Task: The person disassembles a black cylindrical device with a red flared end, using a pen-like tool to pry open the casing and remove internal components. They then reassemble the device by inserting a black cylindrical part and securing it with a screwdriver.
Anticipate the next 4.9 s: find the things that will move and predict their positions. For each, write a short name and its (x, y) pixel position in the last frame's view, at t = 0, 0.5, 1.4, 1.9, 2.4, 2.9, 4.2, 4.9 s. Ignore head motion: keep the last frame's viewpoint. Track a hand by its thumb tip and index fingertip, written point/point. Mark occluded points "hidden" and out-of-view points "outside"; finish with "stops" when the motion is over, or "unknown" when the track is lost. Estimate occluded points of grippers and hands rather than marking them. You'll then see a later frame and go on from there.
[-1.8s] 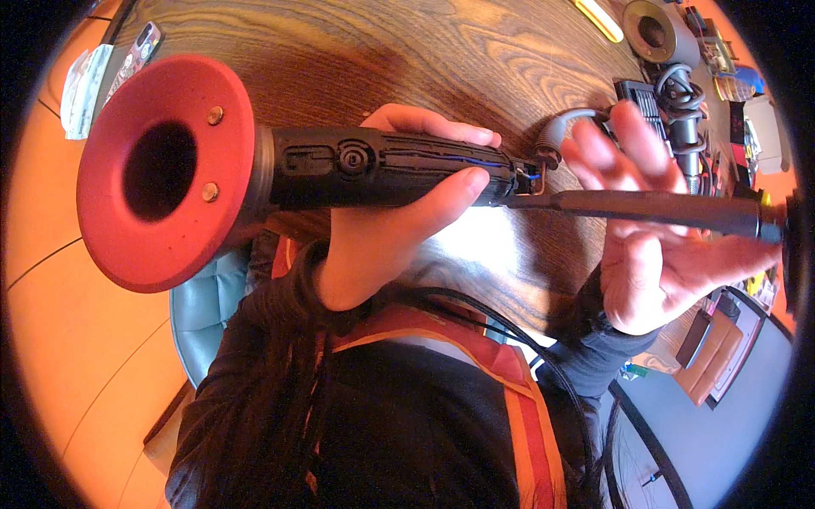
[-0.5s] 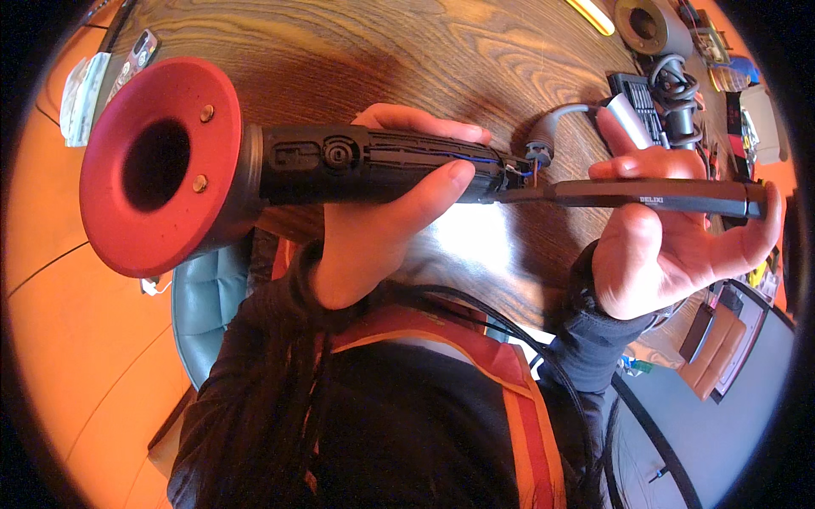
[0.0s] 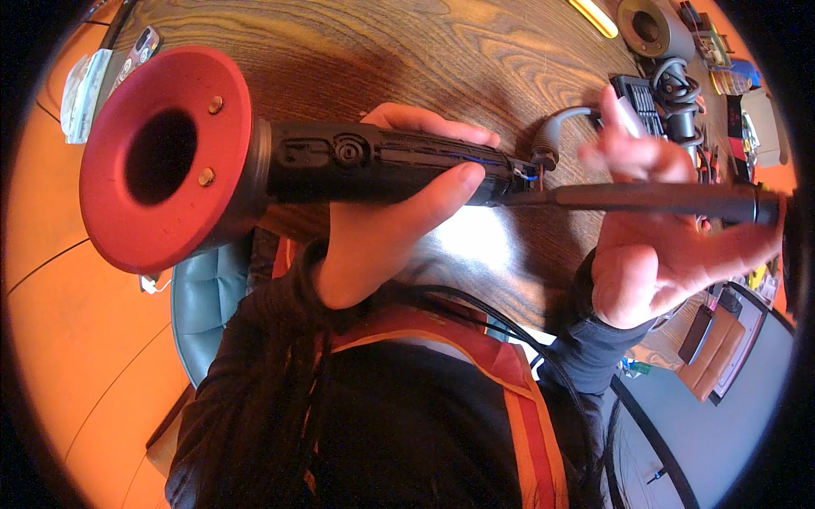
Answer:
gray pen-like precision screwdriver: (639, 197) (635, 187) (637, 208) (636, 198) (637, 210) (634, 224) (641, 233) (637, 239)

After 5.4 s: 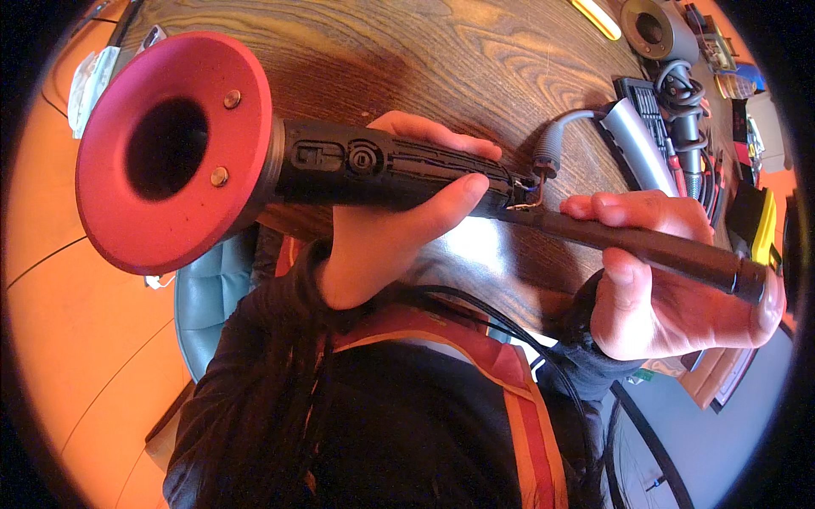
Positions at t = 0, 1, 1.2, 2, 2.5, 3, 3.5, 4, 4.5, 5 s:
hair dryer with pink-red head and black handle: (308, 163) (297, 152) (298, 154) (265, 170) (265, 196) (297, 293) (297, 295) (306, 307) (296, 292) (305, 292)
gray pen-like precision screwdriver: (639, 244) (691, 167) (606, 118) (495, 68) stops
left hand: (478, 181)/(450, 135) (446, 162)/(442, 123) (431, 162)/(426, 124) (370, 158)/(377, 114) (399, 222)/(382, 131) (454, 291)/(418, 200) (448, 310)/(409, 216) (453, 327)/(421, 249) (452, 325)/(424, 238) (472, 327)/(458, 240)
right hand: (647, 231)/(783, 251) (734, 198)/(783, 216) (594, 124)/(678, 140) (544, 158)/(532, 117) (531, 221)/(566, 162) (561, 248)/(589, 228) (555, 200)/(579, 206) (560, 219)/(559, 204) (539, 236)/(546, 220) (547, 238)/(550, 226)

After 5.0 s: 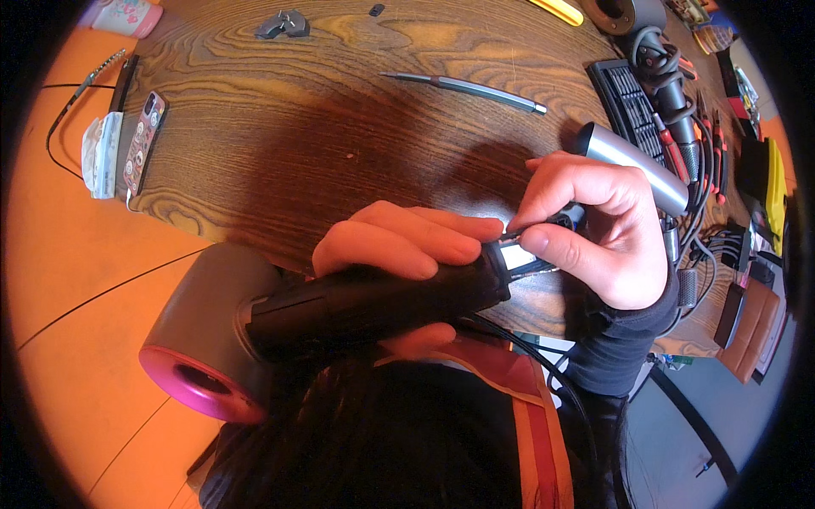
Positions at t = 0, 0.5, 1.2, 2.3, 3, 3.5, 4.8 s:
hair dryer with pink-red head and black handle: (303, 321) (308, 322) (278, 259) (289, 304) (314, 180) (313, 155) (303, 120)
left hand: (455, 340)/(422, 264) (461, 341)/(434, 264) (375, 304)/(365, 201) (438, 313)/(402, 237) (381, 217)/(417, 151) (415, 218)/(450, 169) (418, 157)/(439, 127)
right hand: (524, 246)/(526, 233) (512, 257)/(535, 248) (615, 230)/(512, 126) (533, 210)/(577, 190) (533, 244)/(558, 249) (502, 219)/(522, 226) (499, 193)/(469, 158)

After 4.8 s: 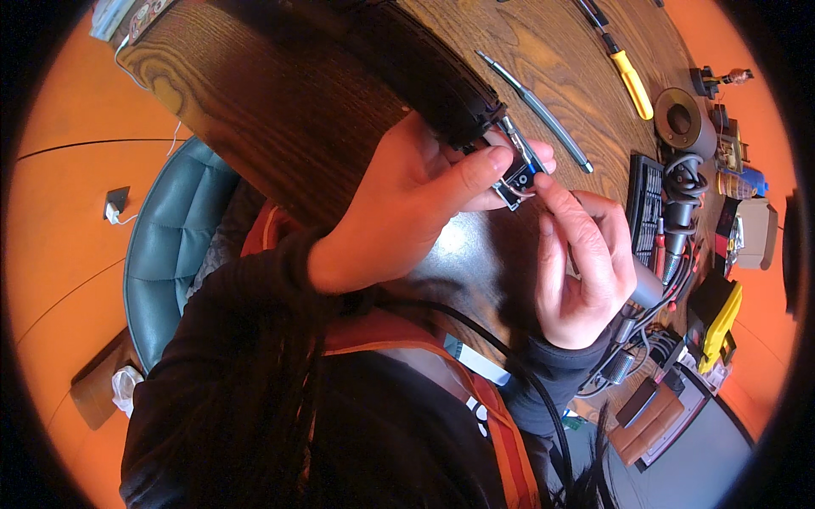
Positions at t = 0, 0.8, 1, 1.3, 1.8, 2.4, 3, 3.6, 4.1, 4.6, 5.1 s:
hair dryer with pink-red head and black handle: (388, 45) (389, 43) (387, 49) (391, 44) (407, 51) (442, 65) (462, 72) (443, 65) (440, 61) (459, 67) (476, 75)
left hand: (492, 151)/(515, 134) (506, 180)/(509, 144) (499, 180)/(510, 144) (506, 183)/(512, 143) (510, 199)/(517, 146) (514, 220)/(522, 165) (521, 230)/(534, 169) (523, 224)/(534, 163) (517, 218)/(522, 167) (521, 239)/(533, 172) (511, 250)/(528, 180)
right hand: (533, 221)/(538, 179) (536, 213)/(543, 178) (537, 203)/(554, 178) (519, 170)/(531, 160) (528, 171)/(535, 174) (526, 181)/(538, 202) (533, 190)/(550, 221) (533, 188)/(544, 210) (529, 192)/(539, 204) (535, 200)/(554, 229) (538, 204)/(554, 239)

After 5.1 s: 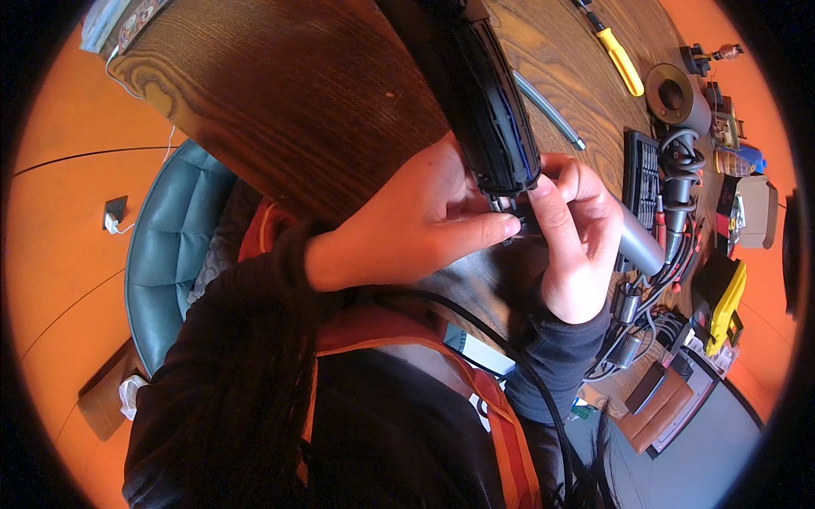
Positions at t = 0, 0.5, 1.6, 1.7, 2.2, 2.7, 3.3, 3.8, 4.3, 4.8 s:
hair dryer with pink-red head and black handle: (456, 57) (429, 51) (375, 30) (364, 23) (353, 23) (325, 14) (326, 24) (298, 41) stops
left hand: (504, 231)/(517, 160) (522, 224)/(530, 148) (491, 109)/(502, 103) (480, 99)/(493, 98) (482, 107)/(491, 102) (486, 128)/(492, 120) (482, 150)/(487, 135) (462, 156)/(465, 133) (461, 160)/(464, 142) (454, 159)/(461, 133)
right hand: (528, 182)/(548, 217) (527, 171)/(552, 206) (538, 187)/(547, 145) (520, 193)/(571, 132) (481, 199)/(506, 153) (527, 194)/(538, 164) (533, 198)/(541, 170) (605, 189)/(625, 141) outside (590, 8)/(591, 5)

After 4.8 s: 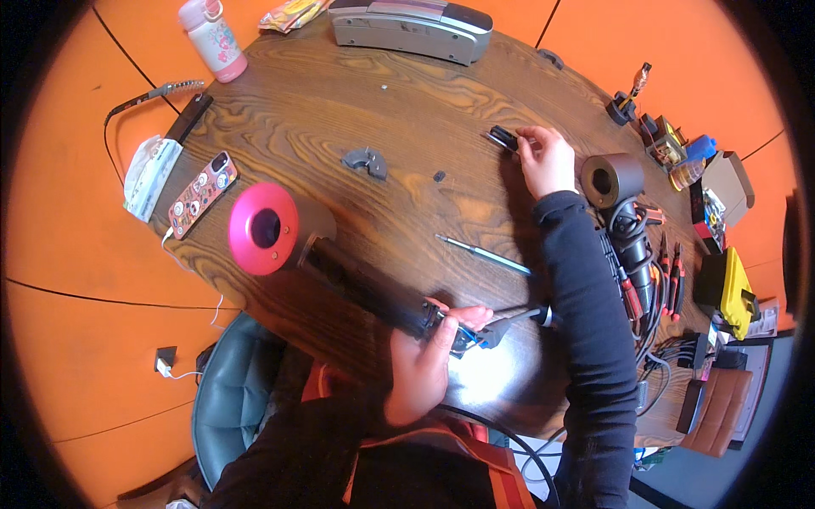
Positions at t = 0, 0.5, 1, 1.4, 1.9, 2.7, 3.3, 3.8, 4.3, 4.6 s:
hair dryer with pink-red head and black handle: (331, 262) (327, 264) (328, 261) (326, 264) (325, 262) (338, 256) (408, 233) (422, 234) (423, 241) (428, 241)
black plastic bracket: (504, 137) (501, 136) (516, 122) (512, 121) (520, 109) (490, 137) (456, 170) (456, 170) hidden hidden
small black switch cap: (439, 176) (439, 176) (439, 176) (439, 176) (439, 176) (439, 176) (444, 190) (420, 255) stops
left hand: (449, 321)/(450, 304) (448, 320)/(448, 303) (450, 319)/(448, 303) (452, 318)/(454, 304) (451, 316)/(460, 304) (462, 323)/(458, 311) (494, 330)/(491, 319) (494, 336)/(482, 306) stops
right hand: (521, 139)/(521, 134) (514, 150)/(516, 143) (521, 139)/(528, 136) (516, 135)/(527, 125) (514, 125)/(526, 109) (452, 184)/(444, 165) (461, 191)/(451, 183) (434, 250)/(442, 257) (440, 252)/(450, 266) (440, 249)/(459, 265)

